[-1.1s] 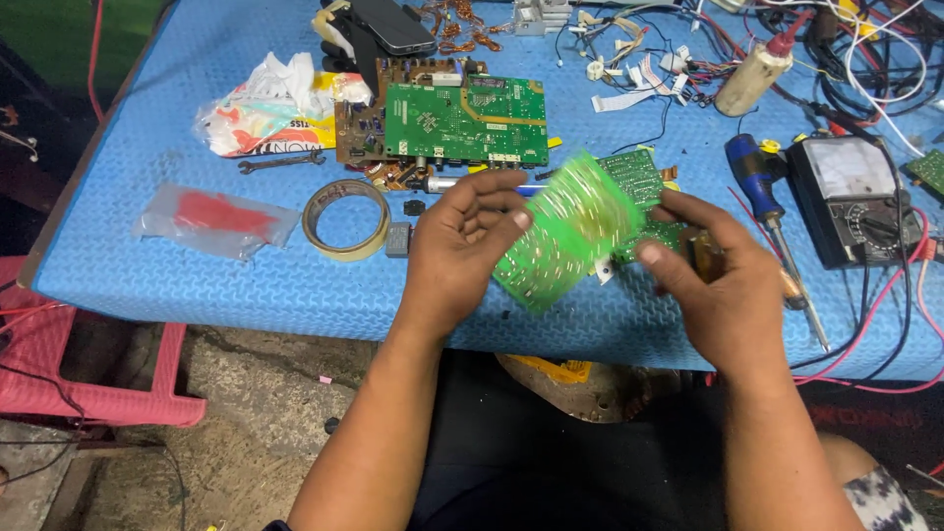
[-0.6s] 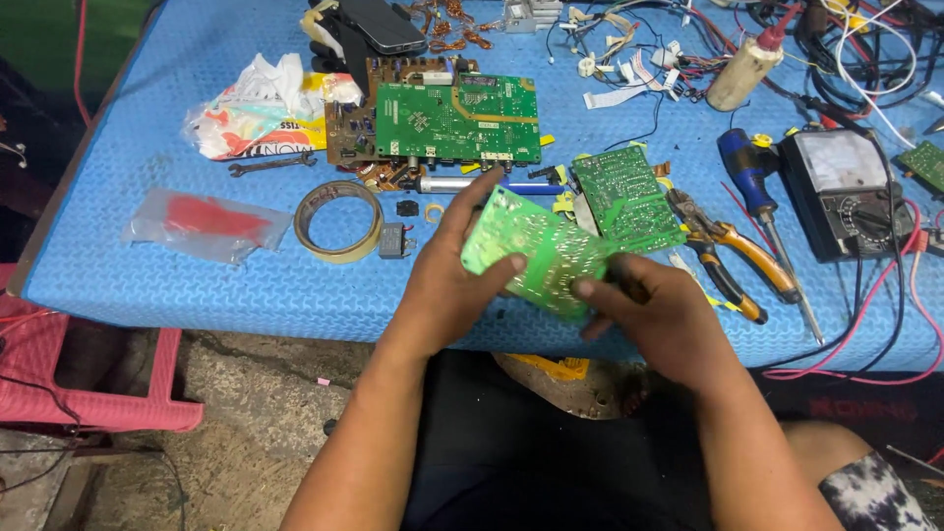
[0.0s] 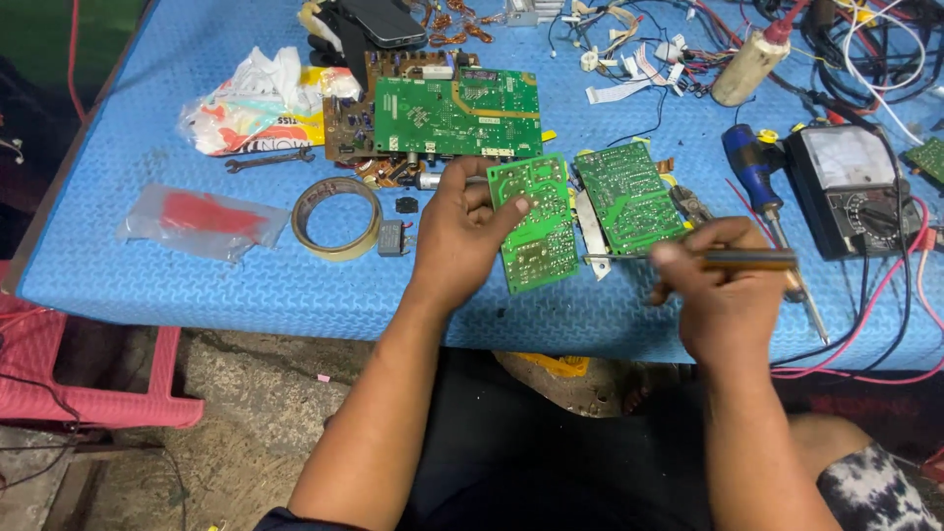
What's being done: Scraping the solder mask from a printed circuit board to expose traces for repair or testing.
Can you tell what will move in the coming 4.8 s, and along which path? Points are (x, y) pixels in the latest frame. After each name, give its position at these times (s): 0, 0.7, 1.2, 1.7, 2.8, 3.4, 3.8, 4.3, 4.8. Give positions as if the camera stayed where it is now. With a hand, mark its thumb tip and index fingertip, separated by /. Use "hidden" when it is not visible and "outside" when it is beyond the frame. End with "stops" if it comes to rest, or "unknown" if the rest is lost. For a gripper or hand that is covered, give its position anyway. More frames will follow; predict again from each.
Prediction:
small light-green circuit board: (534, 223) (551, 212) (536, 211) (533, 212) (527, 204) (534, 213) (534, 211) (530, 211) (526, 215)
small screwdriver with amber and black handle: (696, 258) (644, 272) (654, 281) (630, 294) (633, 195) (649, 186) stops
flat metal scraper blade: (592, 233) (592, 233) (592, 233) (592, 233) (592, 233) (613, 238) (635, 218) (618, 233) (622, 240)
left hand: (514, 206)/(496, 168) (527, 214)/(512, 159) (512, 219)/(498, 165) (515, 225)/(500, 177) (517, 210)/(496, 170) (520, 218)/(511, 170) (518, 220)/(515, 172) (525, 218)/(508, 182) (522, 222)/(504, 183)
right hand: (667, 244)/(687, 245) (584, 256)/(590, 245) (597, 258)/(606, 250) (586, 255)/(589, 244) (608, 253)/(606, 237) (606, 250)/(613, 236) (590, 238)/(610, 224) (575, 230)/(587, 218) (591, 231)/(598, 214)

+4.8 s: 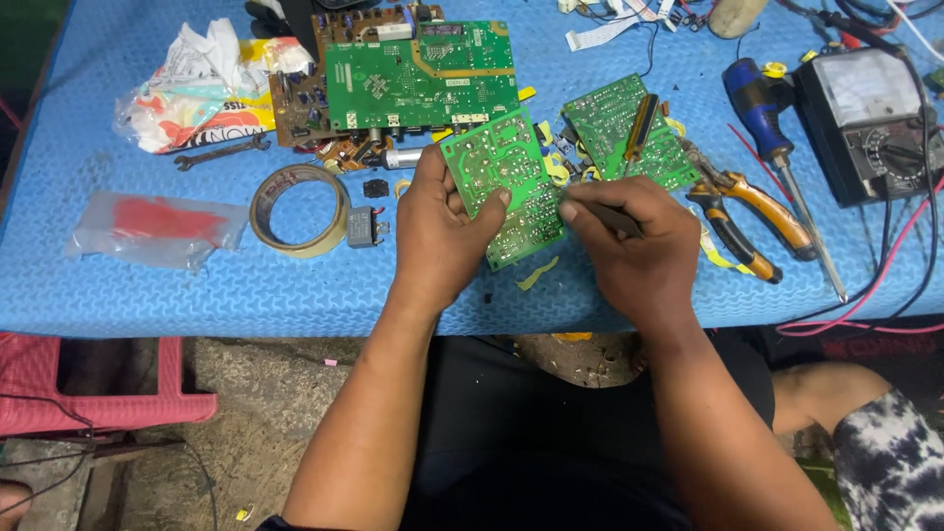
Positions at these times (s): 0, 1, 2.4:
flat metal scraper blade: (603, 214) (588, 235) (597, 220)
left hand: (499, 196)/(475, 154) (472, 170)/(474, 134) (479, 168)/(470, 137)
right hand: (576, 199)/(581, 179) (552, 217)/(546, 197) (579, 207)/(578, 186)

